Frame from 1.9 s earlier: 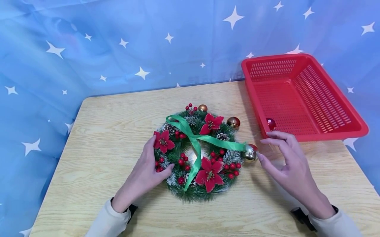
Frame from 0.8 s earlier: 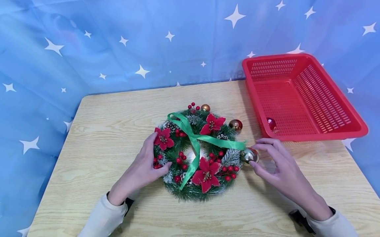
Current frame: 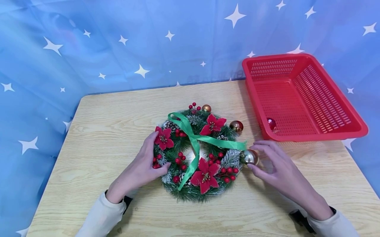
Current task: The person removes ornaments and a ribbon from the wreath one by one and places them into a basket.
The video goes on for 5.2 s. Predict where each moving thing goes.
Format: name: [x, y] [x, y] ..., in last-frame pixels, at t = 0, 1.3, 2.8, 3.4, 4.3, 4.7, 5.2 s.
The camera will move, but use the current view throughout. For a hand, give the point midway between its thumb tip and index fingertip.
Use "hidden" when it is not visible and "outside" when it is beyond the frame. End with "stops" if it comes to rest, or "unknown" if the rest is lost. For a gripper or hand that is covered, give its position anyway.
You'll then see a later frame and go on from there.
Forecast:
shiny silver ball ornament: [250, 158] [249, 162] [258, 157] [264, 150] [270, 140] [274, 137] [277, 132]
right hand: [254, 161] [250, 164] [261, 159] [267, 152] [273, 142] [276, 139] [281, 134]

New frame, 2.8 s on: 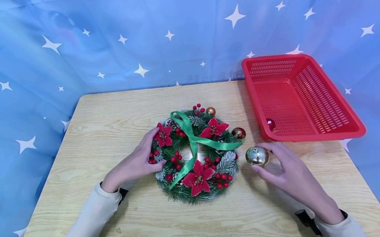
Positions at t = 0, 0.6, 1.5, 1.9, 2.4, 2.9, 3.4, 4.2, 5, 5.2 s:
shiny silver ball ornament: [257, 157] [263, 150] [269, 140] [272, 136] [276, 132] [280, 129] [284, 126] [285, 123] stops
right hand: [260, 159] [266, 152] [273, 142] [276, 139] [280, 134] [284, 131] [289, 128] [290, 124] stops

